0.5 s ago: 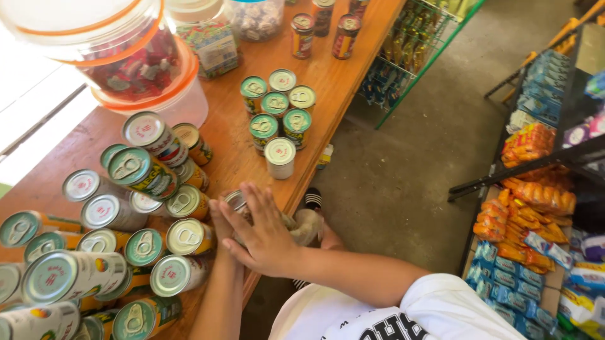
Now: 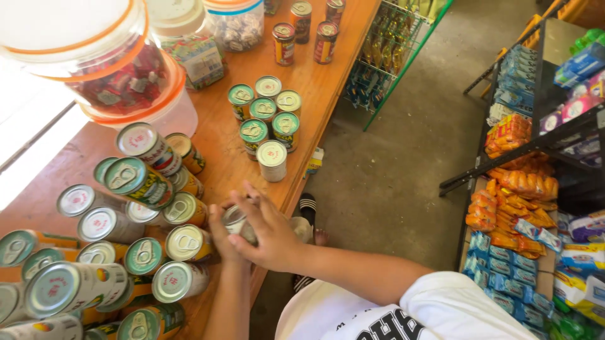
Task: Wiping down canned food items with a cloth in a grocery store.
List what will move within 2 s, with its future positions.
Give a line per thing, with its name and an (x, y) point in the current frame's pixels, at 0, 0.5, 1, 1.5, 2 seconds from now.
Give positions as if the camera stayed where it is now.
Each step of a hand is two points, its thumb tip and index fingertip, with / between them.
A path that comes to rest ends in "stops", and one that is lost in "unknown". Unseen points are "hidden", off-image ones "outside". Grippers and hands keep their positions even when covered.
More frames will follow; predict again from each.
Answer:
white-labeled food can: (239, 225) (225, 214) (248, 220) (232, 206) (237, 219)
grayish wiping cloth: (300, 230) (287, 229) (290, 249) (288, 217) (284, 241)
left hand: (217, 202)/(238, 198) (205, 205)/(224, 195) (213, 202)/(238, 192) (201, 210)/(227, 209) (205, 205)/(225, 189)
right hand: (230, 235)/(234, 187) (215, 214)/(209, 173) (252, 192)/(248, 162) (224, 219)/(229, 172) (216, 196)/(215, 156)

